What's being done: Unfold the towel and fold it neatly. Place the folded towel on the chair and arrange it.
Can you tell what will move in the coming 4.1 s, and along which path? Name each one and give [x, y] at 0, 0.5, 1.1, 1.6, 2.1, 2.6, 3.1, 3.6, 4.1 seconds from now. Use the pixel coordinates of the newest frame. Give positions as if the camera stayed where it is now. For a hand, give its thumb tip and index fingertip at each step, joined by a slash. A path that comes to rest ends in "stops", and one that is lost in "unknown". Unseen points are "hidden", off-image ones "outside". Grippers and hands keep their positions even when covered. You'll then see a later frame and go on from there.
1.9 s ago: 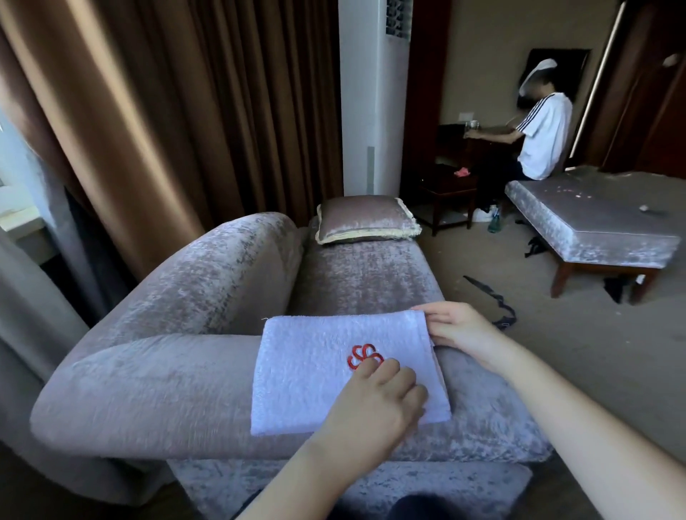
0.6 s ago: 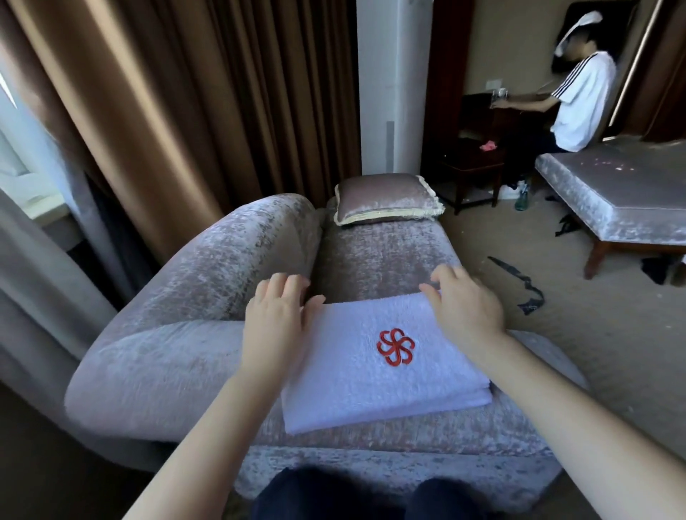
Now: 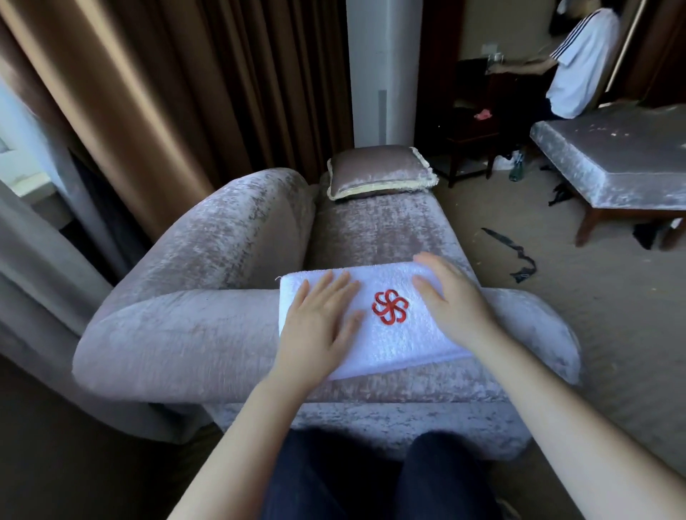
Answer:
folded white towel with red flower logo: [375, 318] [373, 327] [485, 397] outside hidden hidden hidden hidden hidden
left hand: [357, 310]/[352, 285] [300, 329]/[283, 331] [389, 383]/[376, 378] outside unknown
right hand: [415, 279]/[417, 258] [447, 328]/[462, 334] [579, 416]/[600, 400] outside unknown

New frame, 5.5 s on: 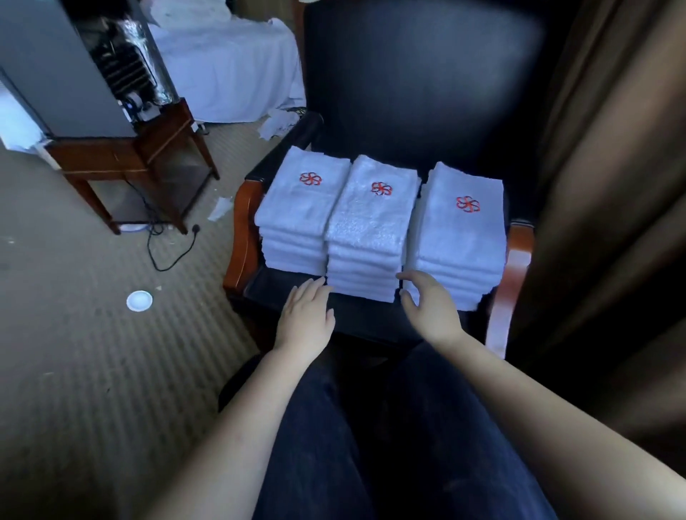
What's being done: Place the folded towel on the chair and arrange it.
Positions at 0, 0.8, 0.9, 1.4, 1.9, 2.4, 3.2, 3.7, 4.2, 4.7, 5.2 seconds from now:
stack of folded white towels: [302, 209] [302, 209] [302, 209] [302, 209] [302, 209] [302, 212] [301, 234] [302, 232] [296, 228] [296, 229] [300, 233]
left hand: [329, 303]/[328, 279] [346, 310]/[340, 284] [348, 307]/[342, 281] [339, 284]/[340, 269] [275, 279]/[267, 265] [278, 271]/[271, 265] [275, 287]/[272, 279] [266, 225]/[272, 241] [270, 225]/[273, 233] [273, 225]/[274, 234] [276, 302]/[271, 295]
right hand: [407, 292]/[397, 276] [362, 320]/[367, 293] [365, 313]/[371, 288] [365, 284]/[369, 273] [321, 279]/[326, 266] [319, 270]/[327, 270] [348, 267]/[344, 272] [323, 217]/[318, 232] [308, 218]/[313, 226] [307, 217]/[321, 226] [344, 288]/[340, 289]

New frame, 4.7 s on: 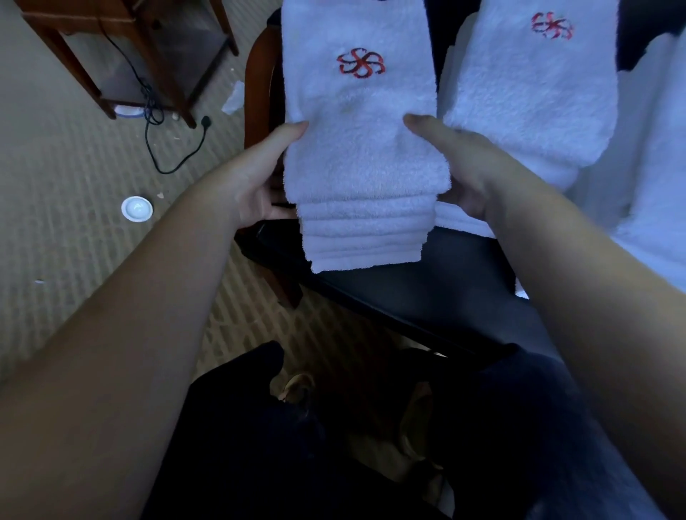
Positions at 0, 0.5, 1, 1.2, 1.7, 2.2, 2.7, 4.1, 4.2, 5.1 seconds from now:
stack of folded white towels: [364, 134] [372, 146] [375, 150] [375, 153] [373, 154] [374, 157] [379, 163] [380, 164] [382, 164] [387, 164]
left hand: [321, 119]/[319, 140] [311, 261]/[303, 245] [323, 263]/[313, 257] [318, 260]/[313, 254] [325, 261]/[309, 244] [320, 257]/[314, 250] [320, 270]/[313, 265] [313, 259]/[306, 252] [310, 257]/[299, 242] [311, 243]/[315, 243]
right hand: [399, 109]/[407, 136] [424, 253]/[416, 252] [410, 249]/[412, 253] [412, 245]/[417, 251] [409, 251]/[413, 250] [413, 255]/[429, 250] [416, 263]/[423, 261] [423, 258]/[436, 253] [424, 252]/[438, 240] [440, 220]/[436, 223]

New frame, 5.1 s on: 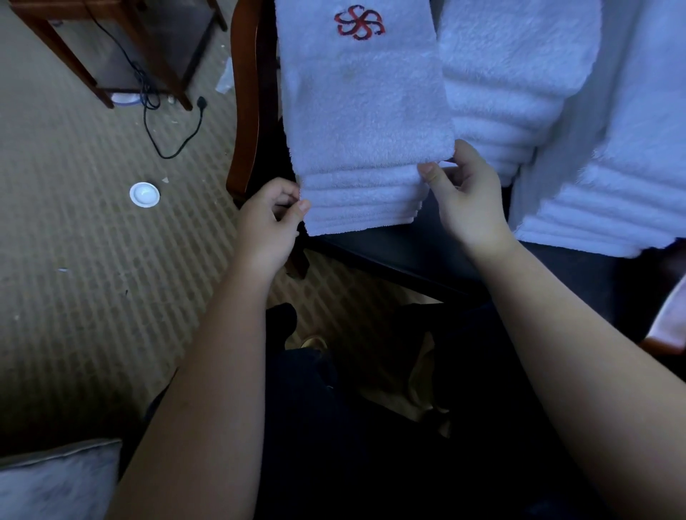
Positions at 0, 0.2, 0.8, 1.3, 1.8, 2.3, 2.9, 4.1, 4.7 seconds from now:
stack of folded white towels: [364, 106] [365, 105] [363, 104] [364, 99] [339, 82] [349, 24] [363, 7] outside outside
stack of folded white towels: [512, 66] [512, 66] [512, 66] [512, 66] [512, 66] [512, 66] [512, 66] [512, 66] [496, 49]
left hand: [305, 197]/[308, 195] [309, 198]/[306, 191] [301, 182]/[305, 179] [308, 240]/[299, 232] [309, 209]/[293, 196] [310, 166]/[316, 136] [327, 125]/[335, 97] [369, 117]/[371, 105] [415, 171]/[406, 171]
right hand: [424, 164]/[421, 168] [423, 166]/[422, 167] [449, 134]/[434, 139] [398, 230]/[406, 222] [362, 209]/[368, 216] [364, 181]/[377, 147] [351, 137]/[367, 107] [380, 176]/[376, 147] [481, 203]/[491, 169]

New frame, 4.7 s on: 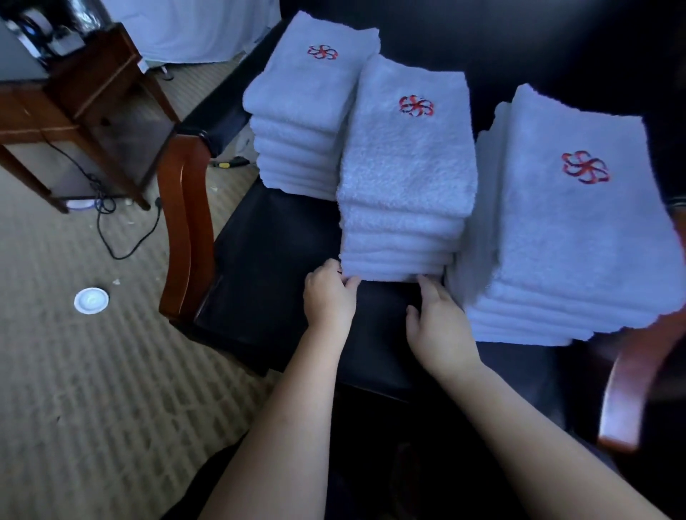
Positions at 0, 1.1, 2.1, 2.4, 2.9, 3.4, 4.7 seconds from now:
stack of folded white towels: [407, 166] [384, 214] stops
left hand: [352, 275]/[343, 276] [328, 327]/[314, 308] [314, 302]/[306, 309] [317, 305]/[310, 298] [312, 298]/[309, 300] [323, 297]/[305, 259] [325, 337]/[322, 324]
right hand: [415, 306]/[419, 271] [425, 330]/[434, 320] [433, 312]/[436, 325] [435, 317]/[442, 313] [430, 308]/[441, 313] [430, 311]/[446, 295] [417, 336]/[424, 339]

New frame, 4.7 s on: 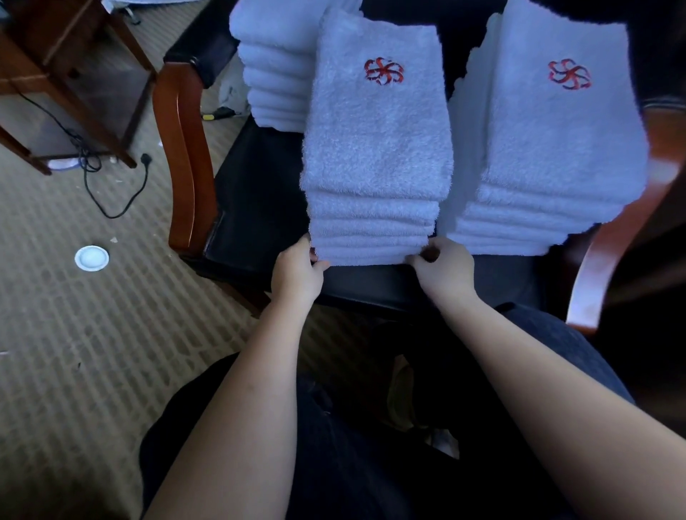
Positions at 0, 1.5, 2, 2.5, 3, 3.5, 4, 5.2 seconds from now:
folded white towel with red flower logo: [565, 103] [565, 103] [565, 103] [565, 103] [565, 103] [565, 103] [517, 128] [496, 129]
stack of folded white towels: [377, 137] [392, 88] [393, 60] [391, 59] [395, 34] stops
stack of folded white towels: [544, 135] [544, 135] [544, 135] [544, 135] [544, 135] [544, 135] [505, 154] [490, 154]
left hand: [326, 261]/[323, 250] [333, 193]/[328, 182] [343, 158]/[347, 146] [351, 153]/[351, 140] [389, 247]/[388, 223] [441, 242]/[435, 241] [404, 246]/[417, 239] [490, 79]/[470, 103]
right hand: [410, 253]/[416, 255] [399, 195]/[401, 204] [405, 155]/[408, 153] [395, 162]/[403, 137] [429, 260]/[422, 234] [549, 275]/[543, 246] [566, 242]/[550, 222] [554, 81]/[532, 94]

